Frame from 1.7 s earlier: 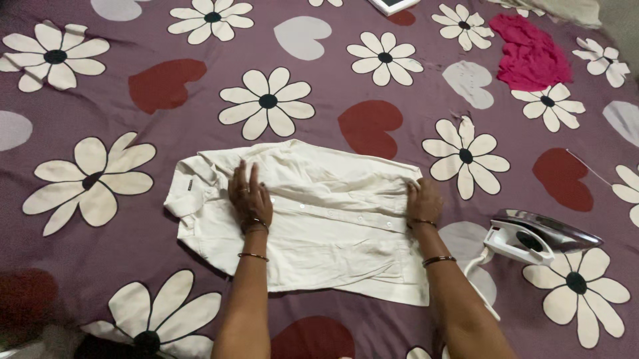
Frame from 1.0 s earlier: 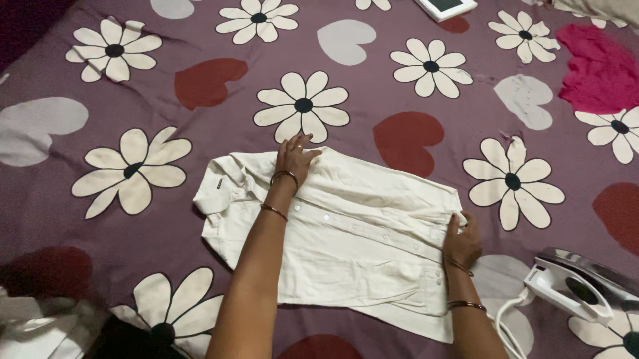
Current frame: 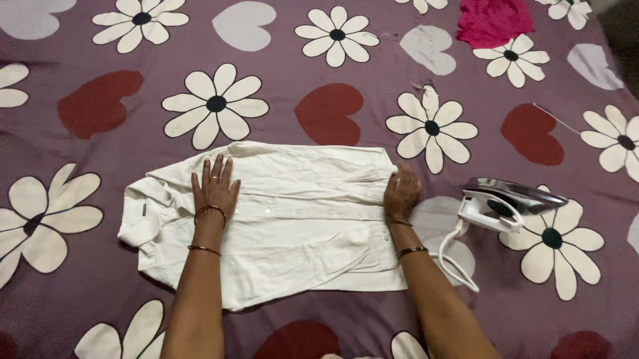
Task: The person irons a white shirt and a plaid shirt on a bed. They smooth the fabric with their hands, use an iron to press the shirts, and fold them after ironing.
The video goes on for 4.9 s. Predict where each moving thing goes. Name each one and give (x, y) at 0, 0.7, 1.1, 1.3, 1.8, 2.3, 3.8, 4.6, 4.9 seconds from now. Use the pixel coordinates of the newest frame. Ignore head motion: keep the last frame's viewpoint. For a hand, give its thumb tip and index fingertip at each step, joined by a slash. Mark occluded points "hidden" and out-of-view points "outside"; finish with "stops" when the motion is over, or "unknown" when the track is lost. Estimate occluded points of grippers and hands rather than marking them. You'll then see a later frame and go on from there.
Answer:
white shirt: (272, 219) (264, 208) stops
electric iron: (507, 204) (507, 204) (497, 185) (476, 203) (389, 180) (383, 191) (340, 184) (322, 146) (270, 176)
left hand: (238, 181)/(229, 158) (262, 210)/(252, 185) (272, 226)/(265, 202) (270, 234)/(263, 209) (275, 251)/(270, 224) (293, 207)/(288, 182) (253, 195)/(240, 174) stops
right hand: (391, 174)/(399, 161) (457, 219)/(478, 216) (464, 181)/(481, 178) (469, 182)/(479, 179) (388, 152)/(400, 140) (391, 171)/(403, 153) (353, 169)/(357, 149) (343, 133)/(346, 112) (282, 159)/(280, 144)

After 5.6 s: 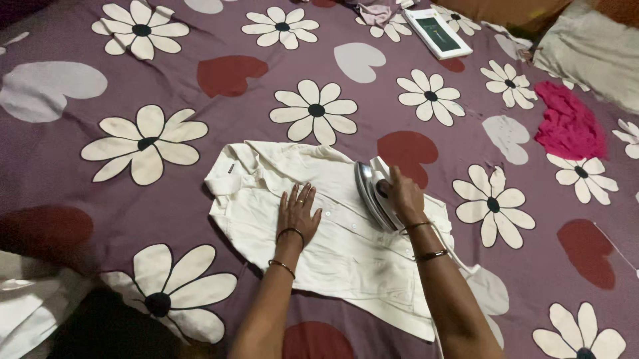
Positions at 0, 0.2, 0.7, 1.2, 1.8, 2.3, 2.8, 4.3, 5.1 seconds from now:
electric iron: (378, 193) (352, 174) (335, 168) (326, 164) (293, 164) (287, 166) (316, 168) (303, 202) (263, 188)
left hand: (320, 209)/(313, 185) (319, 209)/(311, 186) (316, 212)/(307, 188) (313, 208)/(298, 181) (312, 207)/(294, 181) (310, 205)/(288, 181) (308, 206)/(291, 181) (259, 191)/(253, 177) (241, 210)/(240, 192)
right hand: (382, 182)/(391, 173) (356, 164)/(366, 156) (338, 157)/(344, 145) (330, 156)/(334, 143) (295, 158)/(297, 142) (286, 161)/(284, 139) (317, 159)/(322, 145) (301, 188)/(310, 177) (263, 174)/(269, 160)

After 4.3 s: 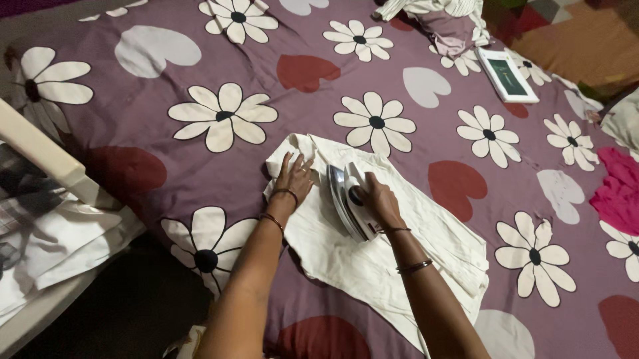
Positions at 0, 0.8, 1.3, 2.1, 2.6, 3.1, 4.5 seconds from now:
electric iron: (352, 201) (319, 180) (322, 180) (298, 161) (327, 174) (376, 212) (475, 268)
left hand: (312, 182)/(308, 169) (293, 196)/(296, 179) (292, 196)/(286, 177) (280, 192)/(278, 179) (285, 193)/(283, 182) (314, 209)/(311, 194) (384, 248)/(388, 225)
right hand: (355, 187)/(364, 179) (322, 167)/(330, 156) (322, 165)/(332, 154) (303, 143)/(314, 140) (336, 157)/(334, 160) (381, 193)/(390, 193) (490, 252)/(499, 253)

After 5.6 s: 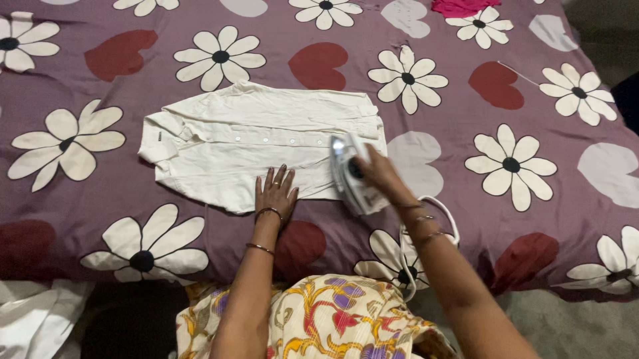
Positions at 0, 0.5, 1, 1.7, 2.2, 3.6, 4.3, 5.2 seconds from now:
electric iron: (355, 173) (369, 186) (391, 167) (479, 130) (468, 129) (472, 144) stops
left hand: (297, 190)/(292, 170) (296, 190)/(289, 169) (295, 189)/(287, 169) (292, 191)/(285, 170) (290, 192)/(283, 171) (299, 190)/(292, 169) (302, 190)/(294, 169) (303, 178)/(299, 165)
right hand: (357, 159)/(363, 147) (366, 169)/(375, 162) (399, 150)/(398, 156) (456, 146)/(466, 139) (452, 139)/(466, 135) (345, 169)/(349, 153) (339, 175)/(341, 161) (339, 164)/(338, 153)

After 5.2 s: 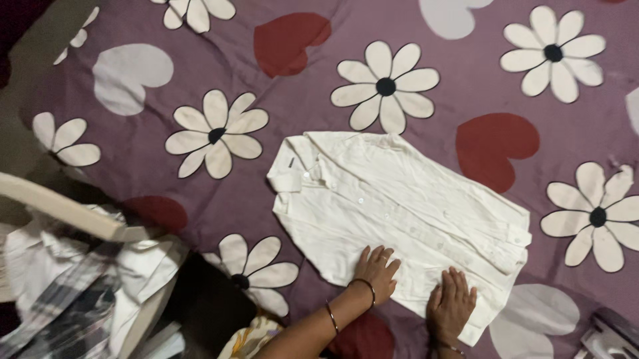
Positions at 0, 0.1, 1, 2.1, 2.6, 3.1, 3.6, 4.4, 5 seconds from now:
white shirt: (397, 221) (397, 221) (383, 206) (400, 234) (387, 215) (278, 140) (127, 95) (264, 40) (261, 51)
left hand: (394, 283)/(397, 260) (393, 278)/(397, 257) (301, 220)/(285, 215) (321, 222)/(320, 216) (327, 192)/(332, 175) (185, 112)/(205, 93) outside outside (197, 74)/(179, 56)
right hand: (438, 287)/(445, 272) (446, 282)/(452, 268) (378, 153)/(374, 139) (372, 194)/(373, 179) (425, 214)/(433, 199) (345, 181)/(360, 149) (194, 156)/(196, 127) outside (298, 99)/(309, 88)

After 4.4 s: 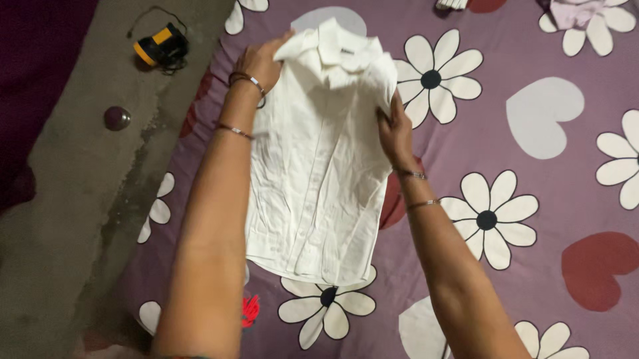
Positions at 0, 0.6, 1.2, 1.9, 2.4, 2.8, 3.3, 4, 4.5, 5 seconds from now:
white shirt: (319, 160) (311, 161) (322, 162) (314, 166) (293, 204) stops
left hand: (277, 65)/(287, 37) (249, 199)/(227, 184) (251, 232)/(247, 227) (291, 264)/(292, 270) (363, 289)/(367, 261) (407, 318)/(416, 284) outside outside outside outside
right hand: (378, 113)/(394, 89) (368, 224)/(378, 210) (352, 266)/(370, 253) (353, 289)/(363, 275) (374, 293)/(378, 264) (407, 312)/(423, 283) outside outside outside outside

